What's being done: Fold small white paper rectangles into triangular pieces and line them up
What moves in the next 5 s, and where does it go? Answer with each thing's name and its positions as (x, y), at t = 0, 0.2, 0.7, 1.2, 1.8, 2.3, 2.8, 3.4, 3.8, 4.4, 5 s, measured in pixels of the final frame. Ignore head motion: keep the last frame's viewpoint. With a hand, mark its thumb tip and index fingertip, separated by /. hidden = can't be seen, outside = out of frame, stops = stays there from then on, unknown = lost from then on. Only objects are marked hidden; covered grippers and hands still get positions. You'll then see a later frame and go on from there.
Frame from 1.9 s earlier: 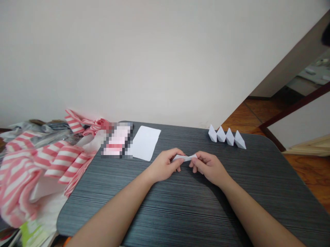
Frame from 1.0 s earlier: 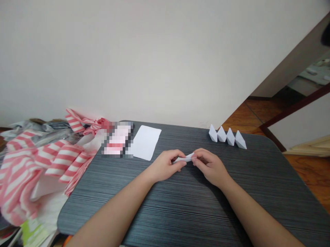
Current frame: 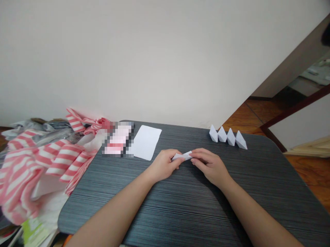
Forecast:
folded white paper piece: (184, 156) (184, 156) (185, 158) (185, 159) (184, 159) (183, 159) (184, 163) (181, 165) (180, 165) (179, 166) (177, 171)
right hand: (194, 160)/(189, 157) (193, 161)/(189, 159) (194, 159)/(192, 163) (192, 161)/(189, 163) (192, 161)/(191, 156) (192, 161)/(191, 166) (191, 162)/(191, 169) (192, 161)/(191, 166) (192, 162)/(189, 160) (194, 163)/(189, 166) (192, 165)/(187, 165)

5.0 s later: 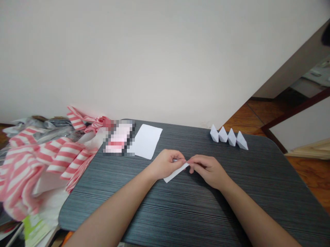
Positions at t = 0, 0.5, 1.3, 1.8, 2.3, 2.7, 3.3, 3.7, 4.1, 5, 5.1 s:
folded white paper piece: (177, 171) (178, 171) (179, 171) (178, 169) (180, 167) (195, 167) (188, 155) (186, 156) (186, 157) (184, 160) (184, 159)
left hand: (185, 161)/(186, 165) (185, 162)/(186, 166) (187, 163)/(188, 168) (185, 158)/(187, 164) (185, 160)/(190, 157) (187, 165)/(189, 166) (182, 158)/(187, 156) (185, 160)/(185, 158) (184, 159)/(185, 158) (188, 163)/(190, 165) (187, 162)/(189, 164)
right hand: (192, 164)/(188, 165) (192, 164)/(192, 172) (192, 164)/(192, 171) (193, 162)/(193, 169) (194, 160)/(193, 164) (193, 163)/(190, 165) (196, 158)/(193, 153) (195, 159)/(194, 153) (195, 159)/(197, 158) (195, 160)/(194, 166) (195, 160)/(193, 162)

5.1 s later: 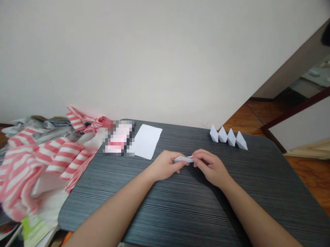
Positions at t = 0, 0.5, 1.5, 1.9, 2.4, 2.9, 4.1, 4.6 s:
right hand: (195, 160)/(193, 162) (196, 160)/(191, 155) (195, 159)/(191, 161) (194, 160)/(190, 164) (194, 159)/(192, 162) (192, 160)/(191, 159) (191, 162)/(192, 167) (191, 162)/(193, 168)

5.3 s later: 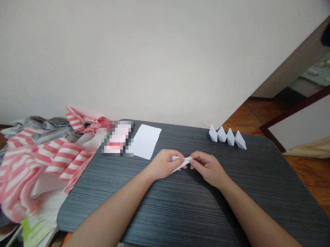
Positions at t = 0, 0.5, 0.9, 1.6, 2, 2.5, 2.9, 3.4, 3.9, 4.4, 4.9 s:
folded white paper piece: (182, 163) (179, 164) (178, 167) (177, 171) (177, 172) (179, 171) (183, 167) (183, 168) (179, 166) (179, 164) (180, 160)
left hand: (185, 159)/(187, 165) (184, 159)/(187, 164) (184, 158)/(186, 163) (184, 162)/(185, 166) (185, 163)/(186, 169) (186, 162)/(186, 167) (188, 159)/(187, 164) (189, 159)/(187, 164) (184, 156)/(184, 161) (183, 154)/(183, 159) (184, 152)/(184, 155)
right hand: (191, 161)/(189, 164) (192, 162)/(188, 163) (193, 162)/(189, 167) (189, 163)/(189, 170) (189, 164)/(190, 171) (191, 163)/(192, 169) (195, 160)/(197, 165) (194, 157)/(196, 164) (190, 155)/(192, 162) (188, 155)/(190, 162) (191, 152)/(194, 161)

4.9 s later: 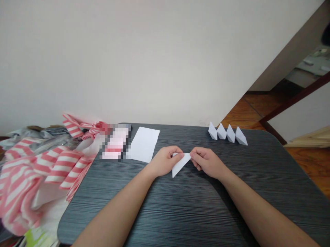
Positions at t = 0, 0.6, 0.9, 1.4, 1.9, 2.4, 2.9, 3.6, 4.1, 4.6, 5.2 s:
folded white paper piece: (180, 163) (185, 158) (185, 156) (186, 157) (188, 156) (186, 151) (185, 153) (184, 154) (187, 159) stops
left hand: (184, 154)/(184, 157) (190, 164)/(188, 153) (189, 161)/(187, 151) (188, 161)/(186, 151) (185, 156)/(186, 147) (181, 148)/(183, 143) (186, 157)/(185, 149) (186, 156)/(182, 151) (187, 163)/(186, 163) (188, 165)/(187, 166) (188, 163)/(186, 162)
right hand: (191, 154)/(194, 162) (194, 149)/(194, 158) (189, 158)/(189, 157) (189, 158)/(187, 157) (192, 155)/(186, 148) (195, 155)/(186, 149) (191, 156)/(188, 154) (191, 155)/(192, 164) (190, 155)/(189, 160) (192, 153)/(193, 160) (192, 152)/(193, 162)

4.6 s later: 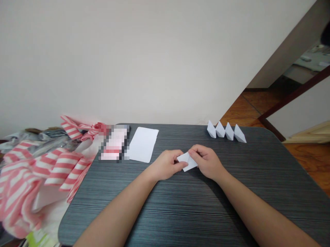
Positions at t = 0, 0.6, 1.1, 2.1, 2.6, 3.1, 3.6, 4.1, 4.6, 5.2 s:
folded white paper piece: (188, 161) (187, 159) (184, 156) (184, 155) (182, 158) (181, 158) (183, 159) (185, 155) stops
left hand: (187, 164)/(185, 166) (187, 162)/(185, 162) (184, 154)/(184, 161) (181, 150)/(184, 160) (182, 152)/(182, 161) (182, 152)/(183, 161) (183, 154)/(185, 164) (184, 155)/(184, 148) (184, 155)/(180, 153) (182, 153)/(180, 149)
right hand: (190, 152)/(191, 159) (191, 151)/(192, 161) (190, 153)/(192, 163) (191, 153)/(196, 164) (191, 156)/(186, 156) (188, 164)/(184, 159) (189, 159)/(188, 161) (192, 153)/(193, 158) (194, 153)/(195, 158) (192, 153)/(191, 150)

